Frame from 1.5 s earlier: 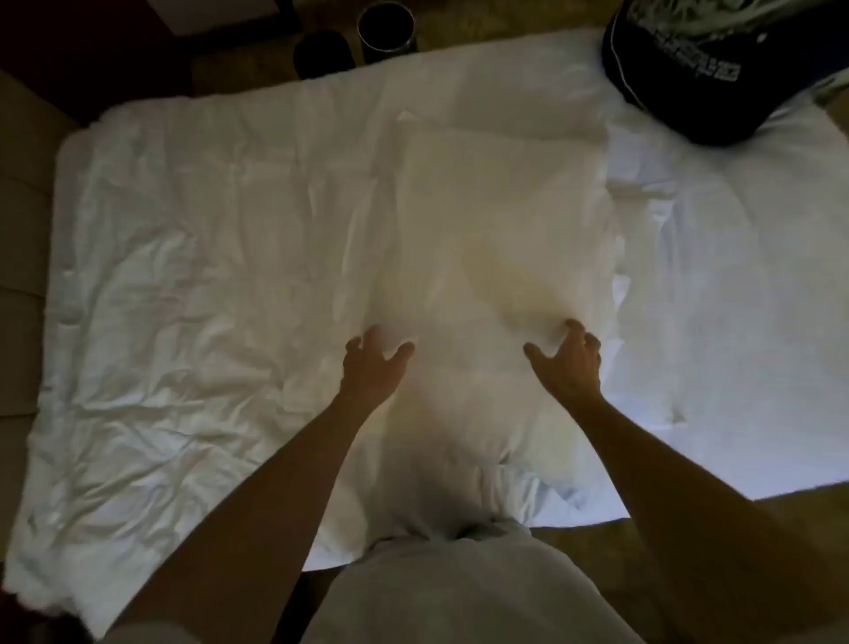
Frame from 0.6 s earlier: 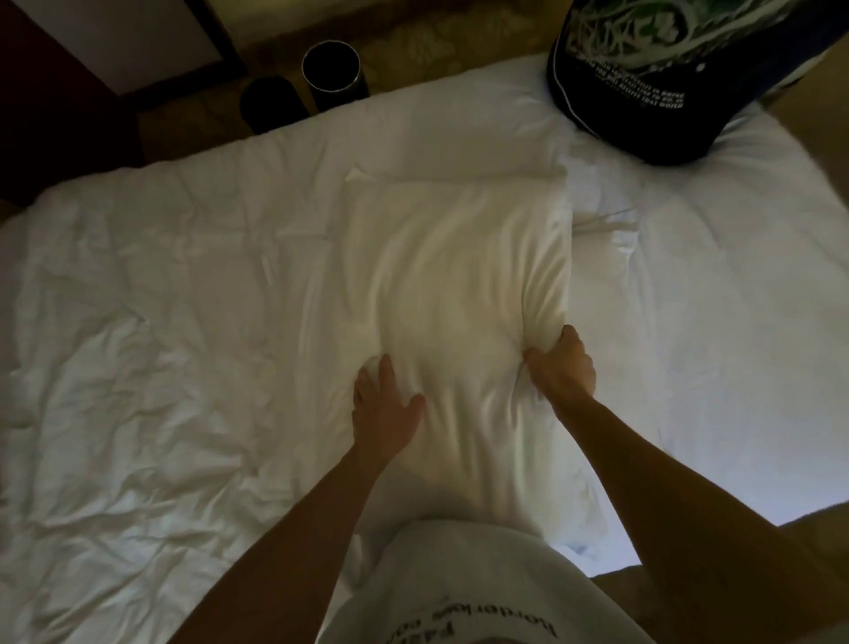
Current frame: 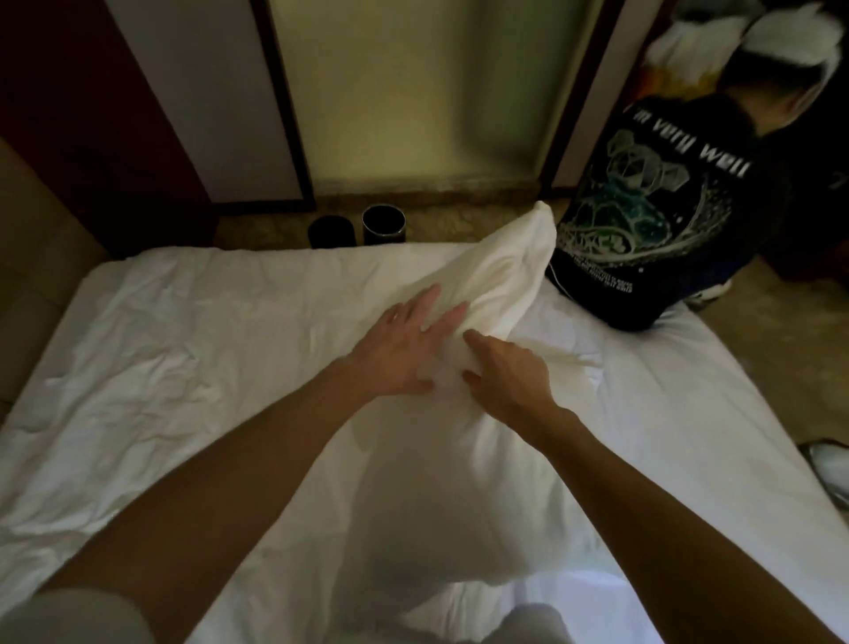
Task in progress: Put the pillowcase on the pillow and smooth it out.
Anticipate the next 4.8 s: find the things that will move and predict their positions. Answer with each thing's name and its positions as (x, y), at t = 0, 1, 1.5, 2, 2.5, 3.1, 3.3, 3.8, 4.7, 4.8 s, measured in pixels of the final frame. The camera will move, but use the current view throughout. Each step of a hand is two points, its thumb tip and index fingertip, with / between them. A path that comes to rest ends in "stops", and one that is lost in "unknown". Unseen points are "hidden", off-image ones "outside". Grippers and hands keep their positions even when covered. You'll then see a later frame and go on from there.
white pillow in pillowcase: (458, 425) (450, 440) (305, 453) (159, 514) (184, 530) (73, 520) (118, 530) (121, 539) (108, 540) (110, 550)
left hand: (437, 386)/(463, 302) (314, 389)/(348, 364) (100, 456)/(135, 418) outside outside outside outside outside outside outside
right hand: (465, 365)/(466, 345) (505, 429)/(492, 400) (357, 401)/(332, 384) (128, 453)/(89, 452) (178, 494)/(150, 465) (68, 472)/(44, 444) (97, 489)/(80, 471) (114, 488)/(82, 484) (137, 435)/(107, 438) (142, 442)/(112, 441)

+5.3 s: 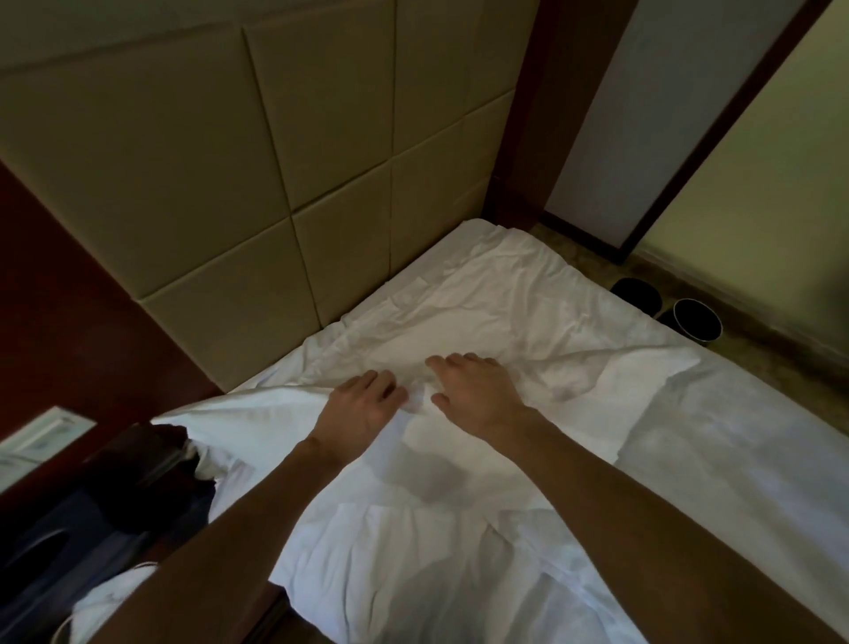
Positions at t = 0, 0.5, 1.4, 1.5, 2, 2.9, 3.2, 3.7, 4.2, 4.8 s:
white pillow in pillowcase: (438, 445) (448, 424) (464, 432) (461, 435) (457, 443) (451, 446) (457, 455) (427, 429) (404, 448) (378, 446)
left hand: (380, 397)/(393, 398) (322, 406)/(333, 393) (217, 391)/(219, 379) (214, 390)/(208, 397) (221, 410)/(196, 366) (324, 404)/(302, 381) (402, 412)/(399, 388) (356, 358)/(356, 354) (373, 382)/(363, 381) (446, 438)/(461, 396)
right hand: (438, 393)/(437, 370) (501, 383)/(482, 365) (502, 380)/(495, 375) (500, 384)/(492, 375) (502, 385)/(491, 378) (497, 397)/(487, 393) (489, 416)/(476, 404) (462, 398)/(467, 373) (555, 415)/(543, 397) (633, 445)/(624, 406)

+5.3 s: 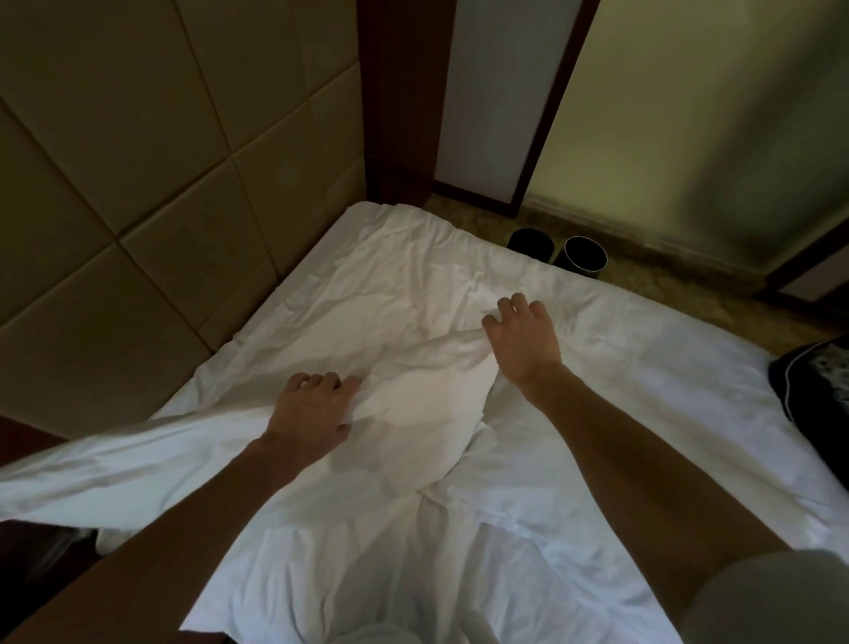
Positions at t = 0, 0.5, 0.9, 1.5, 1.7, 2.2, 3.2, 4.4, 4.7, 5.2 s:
white pillow in pillowcase: (272, 451) (294, 445) (300, 451) (297, 461) (301, 468) (286, 478) (186, 424) (61, 398) (68, 400) (21, 383)
left hand: (347, 426)/(352, 380) (339, 440)/(356, 385) (394, 421)/(368, 375) (305, 448)/(301, 416) (234, 459)/(237, 436) (158, 513)/(146, 487) outside outside outside outside
right hand: (507, 341)/(500, 325) (563, 367)/(551, 352) (525, 367)/(533, 369) (427, 386)/(418, 362) (421, 382)/(406, 355) (376, 391)/(369, 379) (296, 304)/(276, 283) (116, 270)/(103, 271) (119, 283)/(108, 278) (118, 250)/(101, 249)

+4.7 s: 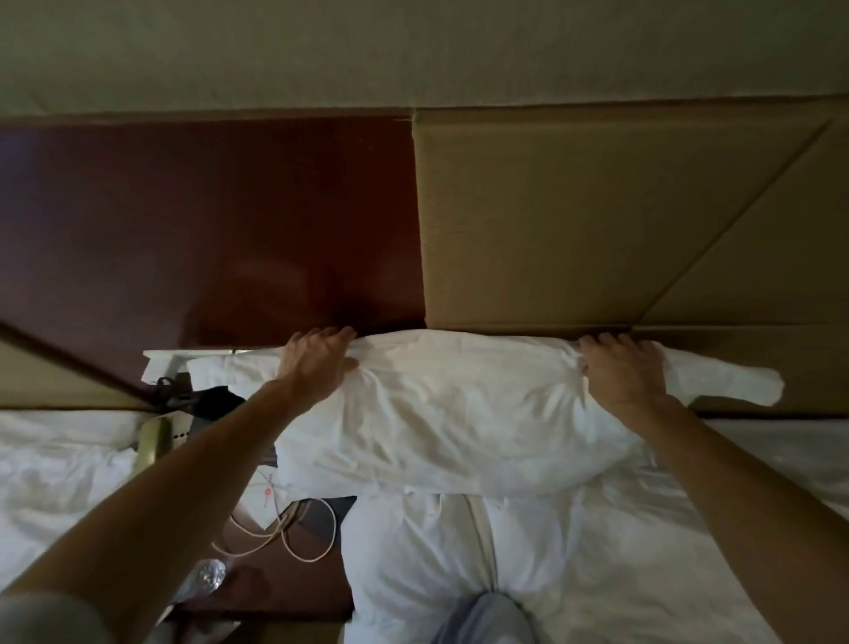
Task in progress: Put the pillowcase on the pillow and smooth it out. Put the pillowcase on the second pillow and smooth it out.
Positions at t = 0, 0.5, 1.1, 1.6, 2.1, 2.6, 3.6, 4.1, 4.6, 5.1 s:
white pillow in pillowcase: (464, 412) (477, 395) (470, 412) (459, 412) (467, 412) (512, 402) (491, 394) (489, 356) stops
left hand: (355, 363)/(352, 338) (336, 331)/(336, 319) (358, 361)/(360, 341) (414, 366)/(405, 340) (374, 359)/(377, 345) (404, 340)/(404, 327) (420, 380)/(419, 333) (473, 486)/(496, 428) outside outside
right hand: (590, 364)/(586, 347) (633, 358)/(623, 345) (608, 372)/(604, 360) (617, 390)/(620, 355) (617, 369)/(606, 346) (691, 340)/(686, 319) (663, 424)/(666, 375) (716, 640)/(724, 579) outside outside

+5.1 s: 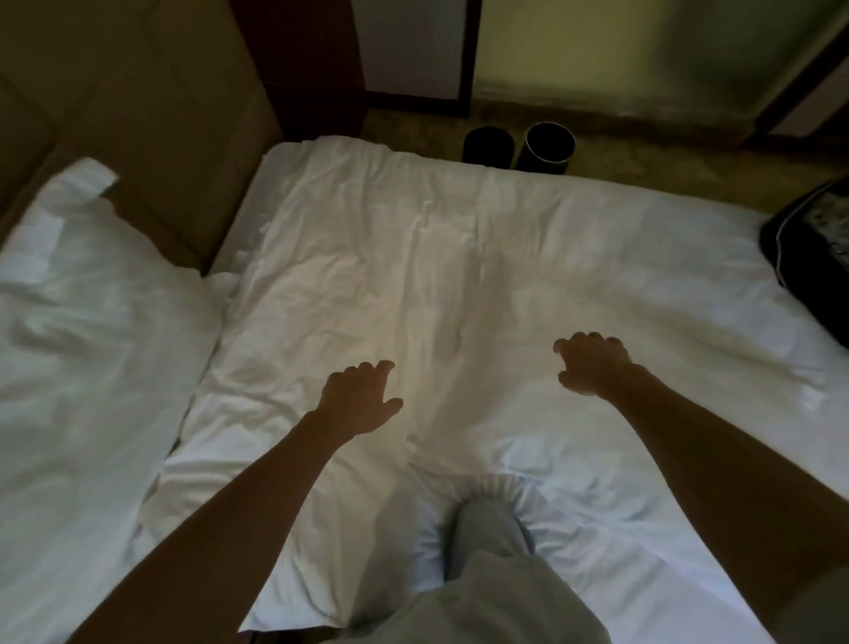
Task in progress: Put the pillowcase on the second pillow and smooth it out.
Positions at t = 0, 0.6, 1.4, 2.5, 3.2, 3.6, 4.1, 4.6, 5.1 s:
white pillow in pillowcase: (610, 418) (610, 418) (623, 436) (603, 448) (620, 452) (587, 420) (542, 419) (535, 422) (526, 412)
left hand: (402, 398)/(389, 361) (469, 357)/(457, 335) (538, 348)/(503, 319) (495, 446)/(503, 458) (518, 371)/(525, 330) (471, 337)/(461, 328) (398, 354)/(399, 338) (397, 363)/(402, 351) (369, 329)/(374, 332)
right hand: (567, 372)/(560, 348) (570, 334)/(590, 314) (598, 360)/(600, 371) (590, 421)/(587, 358) (620, 392)/(624, 394) (607, 362)/(615, 367) (507, 375)/(512, 356) (518, 388)/(522, 377) (520, 369)/(527, 357)

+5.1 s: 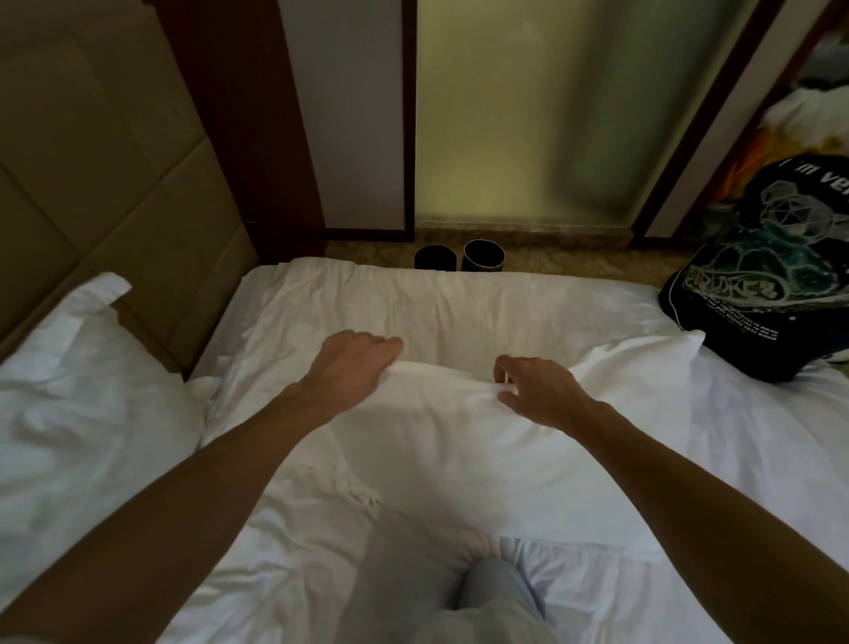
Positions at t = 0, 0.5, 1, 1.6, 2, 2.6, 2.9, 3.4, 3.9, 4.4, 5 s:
white pillow in pillowcase: (511, 451) (499, 427) (421, 416) (412, 414) (422, 400) (455, 382) (453, 401) (433, 423) (394, 432) (389, 441) (410, 462)
left hand: (371, 371)/(378, 369) (353, 319)/(357, 316) (281, 344)/(289, 323) (351, 407)/(342, 386) (340, 385)/(328, 359) (310, 366)/(307, 362) (294, 394)/(293, 378) (464, 421)/(476, 387) (458, 436)/(468, 404) (480, 444)/(481, 397) (429, 464)/(446, 425)
right hand: (499, 390)/(503, 379) (530, 348)/(534, 343) (416, 357)/(414, 356) (429, 376)/(426, 345) (501, 342)/(501, 339) (506, 333)/(505, 329) (515, 349)/(517, 342) (534, 407)/(535, 394) (602, 374)/(589, 353) (620, 403)/(631, 388) (523, 411)/(510, 393)

